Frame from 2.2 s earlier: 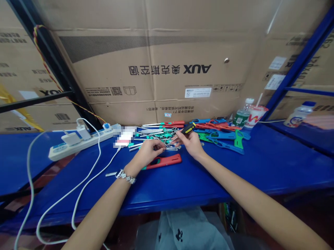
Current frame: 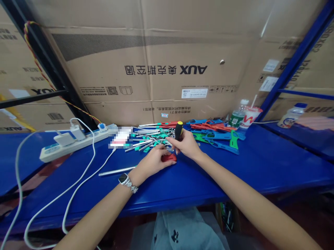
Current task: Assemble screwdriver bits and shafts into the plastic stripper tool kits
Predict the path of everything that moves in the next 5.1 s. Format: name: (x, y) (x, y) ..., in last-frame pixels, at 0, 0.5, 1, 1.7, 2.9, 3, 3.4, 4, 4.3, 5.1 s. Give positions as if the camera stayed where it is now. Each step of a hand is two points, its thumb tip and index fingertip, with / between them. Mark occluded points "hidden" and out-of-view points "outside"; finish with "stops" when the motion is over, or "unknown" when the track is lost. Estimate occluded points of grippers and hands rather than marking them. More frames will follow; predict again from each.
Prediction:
black and yellow screwdriver: (178, 135) (176, 135) (172, 136) (175, 137) (170, 134) (167, 134) (170, 135) (176, 135) stops
red plastic tool with long metal shaft: (164, 160) (160, 161) (160, 161) (161, 162) (158, 163) (158, 163) (158, 163) (163, 157) stops
left hand: (176, 162)/(173, 157) (180, 129)/(173, 124) (175, 124)/(178, 124) (165, 166)/(162, 162) (176, 128)/(174, 122) (178, 127)/(171, 122) (172, 124)/(176, 125) (171, 162)/(167, 158) (171, 162)/(165, 158) (170, 162)/(164, 159)
right hand: (165, 138)/(174, 138) (164, 138)/(170, 138) (168, 141)/(172, 142) (168, 144)/(169, 133) (165, 141)/(169, 141) (162, 142)/(168, 140) (167, 139)/(165, 138) (166, 140)/(172, 136) (169, 139)/(171, 139) (166, 139)/(172, 136)

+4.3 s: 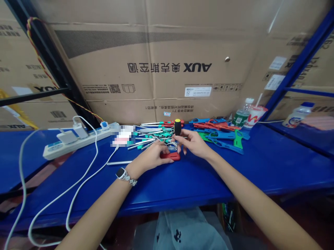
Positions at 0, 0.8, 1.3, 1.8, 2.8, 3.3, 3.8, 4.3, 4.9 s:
left hand: (174, 161)/(168, 158) (173, 161)/(166, 158) (173, 161)/(166, 158) (173, 161)/(166, 158) (173, 161)/(166, 157) (180, 158)/(177, 155) stops

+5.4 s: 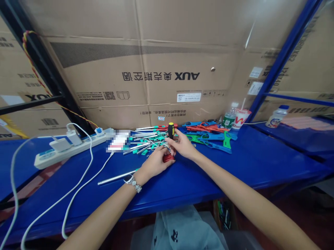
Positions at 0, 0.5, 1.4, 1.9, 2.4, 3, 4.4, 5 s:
black and yellow screwdriver: (171, 135) (169, 136) (167, 138) (170, 138) (170, 137) (174, 134) (185, 159) (185, 159)
red plastic tool with long metal shaft: (165, 159) (165, 159) (166, 160) (166, 159) (166, 159) (166, 159) (157, 145) (161, 123)
left hand: (174, 160)/(171, 158) (174, 160)/(170, 158) (175, 160)/(170, 160) (176, 161)/(172, 158) (175, 160)/(172, 156) (176, 164)/(172, 155) (150, 147)/(154, 143) (153, 124)/(158, 122)
right hand: (164, 139)/(168, 137) (161, 141)/(168, 137) (164, 144)/(169, 142) (168, 139)/(169, 142) (166, 141)/(167, 141) (167, 138)/(173, 139) (172, 151)/(168, 147) (174, 124)/(170, 123)

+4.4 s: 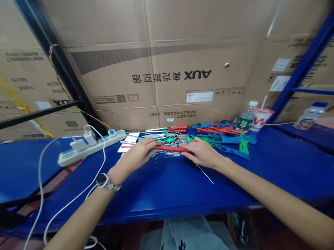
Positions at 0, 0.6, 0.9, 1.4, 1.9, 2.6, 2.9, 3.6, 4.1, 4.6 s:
red plastic tool with long metal shaft: (166, 148) (170, 125) (171, 126) stops
blue plastic handle shell: hidden hidden hidden hidden hidden hidden (216, 141) (209, 139) (204, 134) (196, 141)
green plastic handle shell: hidden hidden hidden hidden hidden (207, 141) (208, 141) (200, 141) (206, 145) (206, 145)
left hand: (159, 149)/(162, 145) (162, 125)/(167, 123) (162, 126)/(167, 126) (159, 128)/(166, 126) (164, 127)/(167, 127) (205, 146)/(205, 140) (204, 144)/(205, 138) (197, 143)/(197, 137) (204, 137)/(207, 130) (190, 139)/(188, 146)
right hand: (181, 154)/(177, 150) (184, 125)/(179, 124) (182, 123)/(178, 124) (185, 127)/(180, 122) (191, 132)/(187, 126) (214, 144)/(211, 139) (217, 147)/(213, 140) (215, 142)/(209, 136) (211, 136)/(205, 133) (201, 140)/(200, 138)

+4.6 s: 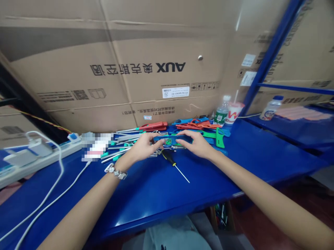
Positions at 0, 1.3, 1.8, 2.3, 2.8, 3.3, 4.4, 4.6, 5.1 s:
blue plastic handle shell: (172, 141) (137, 175) stops
metal shaft with green end: hidden hidden hidden (126, 138) (120, 135) (118, 143) (129, 143) (128, 145) (125, 148)
left hand: (165, 140)/(163, 147) (124, 153)/(125, 152) (125, 152)/(127, 152) (117, 144)/(121, 144) (124, 135)/(127, 135) (133, 143)/(136, 142) (129, 142)/(133, 141) (128, 143)/(132, 143) (133, 148)/(134, 146)
right hand: (177, 140)/(176, 137) (142, 147)/(142, 146) (136, 160)/(141, 151) (140, 157)/(143, 157) (142, 131)/(149, 127) (137, 139)/(141, 142) (137, 142)/(145, 138) (139, 142)/(145, 140) (137, 145)/(143, 146)

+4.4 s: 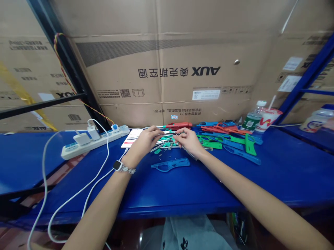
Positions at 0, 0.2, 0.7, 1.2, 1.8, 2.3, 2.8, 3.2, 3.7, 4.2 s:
left hand: (163, 135)/(166, 135) (163, 136)/(165, 137) (168, 141)/(167, 139) (169, 141)/(169, 141) (169, 141)/(170, 139) (169, 140)/(171, 138) (169, 141)/(170, 139) (169, 141)/(170, 140) (170, 143)/(174, 143) (170, 142)/(173, 141)
right hand: (170, 136)/(177, 134) (174, 136)/(177, 135) (173, 138)/(175, 140) (173, 140)/(174, 140) (174, 139)/(177, 146) (174, 136)/(177, 142) (174, 142)/(176, 143) (179, 140)/(179, 142) (175, 145)/(175, 142) (171, 145)/(172, 142)

